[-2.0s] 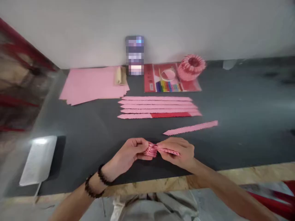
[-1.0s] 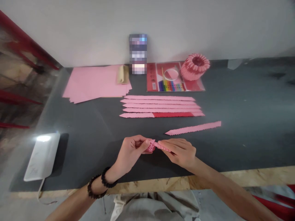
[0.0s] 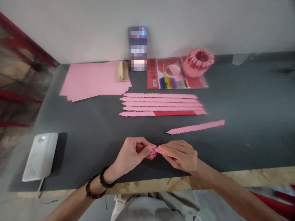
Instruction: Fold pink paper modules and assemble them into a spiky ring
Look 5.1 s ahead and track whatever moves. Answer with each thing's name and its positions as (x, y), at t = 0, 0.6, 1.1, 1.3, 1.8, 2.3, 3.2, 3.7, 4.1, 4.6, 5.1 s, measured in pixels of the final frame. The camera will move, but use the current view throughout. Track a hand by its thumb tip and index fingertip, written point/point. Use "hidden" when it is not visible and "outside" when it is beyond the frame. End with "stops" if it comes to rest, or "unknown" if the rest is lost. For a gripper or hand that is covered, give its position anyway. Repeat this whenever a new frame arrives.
pink spiky origami ring: (152, 153) (151, 147) (152, 149) (151, 148) (152, 144) (154, 148) (154, 149) (154, 151) (153, 150) (151, 148) (154, 149)
short stack of pink paper modules: (162, 152) (160, 146) (158, 145) (158, 144) (164, 139) (169, 142) (168, 144) (166, 148) (165, 147) (159, 146) (160, 146)
left hand: (156, 147)/(154, 150) (154, 142)/(156, 137) (155, 142)/(155, 142) (155, 142)/(155, 143) (152, 139)/(152, 138) (155, 143)/(156, 144) (156, 144)/(156, 145) (156, 145)/(157, 146) (156, 145)/(156, 147) (154, 143)/(152, 144) (157, 146)/(157, 145)
right hand: (162, 150)/(158, 150) (161, 145)/(157, 144) (159, 148)/(155, 147) (159, 148)/(154, 148) (168, 139)/(164, 139) (164, 141)/(164, 139) (164, 143)/(164, 145) (163, 147)/(160, 148) (162, 146)/(159, 148) (162, 145)/(158, 147) (162, 146)/(156, 148)

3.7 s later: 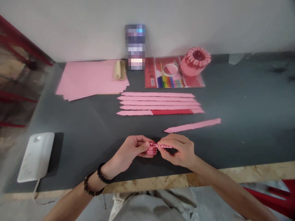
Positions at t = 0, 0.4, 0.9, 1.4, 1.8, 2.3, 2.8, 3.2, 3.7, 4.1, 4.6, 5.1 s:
pink spiky origami ring: (152, 149) (151, 148) (149, 146) (152, 148) (152, 145) (150, 140) (148, 142) (147, 142) (146, 138) (147, 138) (148, 141) (147, 143)
short stack of pink paper modules: (164, 146) (162, 145) (157, 144) (158, 145) (161, 144) (161, 144) (156, 143) (156, 144) (159, 142) (155, 138) (155, 141) (153, 141)
left hand: (154, 143)/(155, 144) (153, 143)/(154, 145) (152, 141)/(150, 143) (154, 144)/(155, 144) (157, 155)/(152, 127) (154, 146)/(154, 134) (153, 144)/(155, 139) (153, 145)/(155, 141) (150, 137)/(153, 136) (152, 140)/(151, 136) (149, 136)/(153, 137) (148, 136)/(152, 139)
right hand: (160, 145)/(158, 146) (160, 145)/(157, 146) (160, 144)/(155, 145) (159, 145)/(154, 146) (161, 141)/(156, 143) (161, 141)/(157, 142) (158, 147)/(154, 149) (159, 150)/(154, 150) (166, 143)/(163, 146) (157, 137)/(152, 137) (156, 139)/(152, 140) (153, 142)/(150, 141)

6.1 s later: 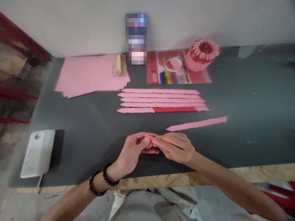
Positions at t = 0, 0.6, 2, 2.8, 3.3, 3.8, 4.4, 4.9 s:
pink spiky origami ring: (149, 143) (147, 138) (149, 144) (148, 143) (147, 140) (147, 140) (149, 143) (147, 137)
short stack of pink paper modules: (155, 141) (161, 137) (157, 143) (155, 142) (155, 140) (156, 139) (158, 140) (161, 134)
left hand: (152, 137)/(157, 137) (145, 129)/(151, 133) (150, 135)/(157, 140) (152, 138)/(155, 138) (152, 140)/(154, 137) (149, 141)/(151, 136) (147, 143)/(154, 139) (148, 135)/(149, 125)
right hand: (157, 141)/(154, 143) (163, 136)/(160, 137) (158, 142)/(154, 142) (160, 144)/(154, 147) (159, 144)/(152, 146) (156, 140)/(153, 137) (153, 144)/(155, 147) (161, 134)/(158, 133)

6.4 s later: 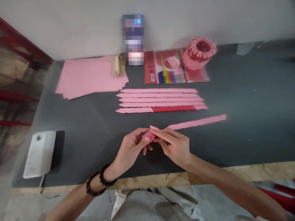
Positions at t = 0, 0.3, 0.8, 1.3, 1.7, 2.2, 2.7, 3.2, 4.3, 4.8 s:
pink spiky origami ring: (149, 136) (149, 141) (150, 142) (148, 139) (150, 140) (149, 139) (148, 138) (148, 139) (147, 141) (148, 144)
short stack of pink paper modules: (155, 129) (155, 133) (155, 134) (152, 128) (156, 130) (154, 134) (153, 132) (153, 138) (160, 134) (154, 138)
left hand: (151, 135)/(154, 133) (152, 134)/(149, 143) (151, 135)/(148, 144) (148, 133)/(146, 141) (149, 133)/(149, 139) (149, 134)/(150, 138) (149, 134)/(149, 136) (148, 136)/(153, 136) (148, 133)/(152, 140) (152, 136)/(152, 144)
right hand: (159, 135)/(149, 131) (156, 137)/(147, 139) (153, 139)/(146, 138) (151, 140)/(147, 133) (160, 133)/(153, 131) (157, 136)/(153, 135) (158, 135)/(154, 132) (155, 141)/(150, 140) (166, 133)/(160, 134) (155, 140)/(149, 140)

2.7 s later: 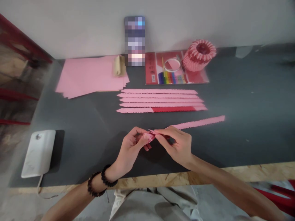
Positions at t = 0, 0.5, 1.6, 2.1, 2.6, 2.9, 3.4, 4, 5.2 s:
pink spiky origami ring: (148, 138) (148, 140) (147, 141) (148, 144) (150, 140) (149, 140) (150, 144) (151, 145) (148, 140)
short stack of pink paper modules: (153, 133) (153, 138) (160, 135) (154, 138) (156, 135) hidden hidden hidden (161, 132)
left hand: (150, 134)/(149, 136) (149, 136)/(153, 136) (148, 133)/(152, 140) (152, 136)/(152, 144) (153, 139)/(152, 129) (152, 139)/(154, 138) (150, 136)/(153, 138) (155, 140)/(153, 143) (148, 133)/(151, 138)
right hand: (158, 135)/(154, 132) (155, 141)/(150, 140) (166, 133)/(160, 134) (155, 140)/(150, 140) (156, 130)/(160, 140) (156, 134)/(160, 143) (156, 138)/(151, 138) (153, 141)/(151, 142) (160, 134)/(158, 131)

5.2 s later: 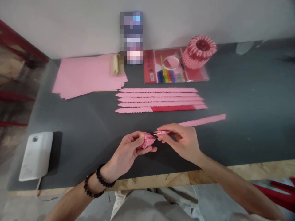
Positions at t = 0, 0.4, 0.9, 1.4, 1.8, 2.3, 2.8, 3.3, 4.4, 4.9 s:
short stack of pink paper modules: (161, 133) (157, 139) (157, 140) (154, 140) (155, 142) (155, 141) hidden hidden hidden hidden
left hand: (148, 134)/(150, 139) (148, 135)/(151, 142) (149, 136)/(152, 142) (148, 135)/(152, 139) (149, 138)/(153, 139) (150, 138)/(153, 139) (152, 144)/(152, 139) (152, 144)/(152, 140) (151, 136)/(154, 143) (152, 137)/(153, 145)
right hand: (160, 134)/(158, 131) (157, 139)/(153, 138) (158, 138)/(152, 139) (158, 141)/(150, 138) (156, 142)/(153, 142) (158, 140)/(152, 142) (157, 145)/(153, 149) (155, 148)/(153, 147) (155, 140)/(155, 141) (150, 146)/(154, 142)

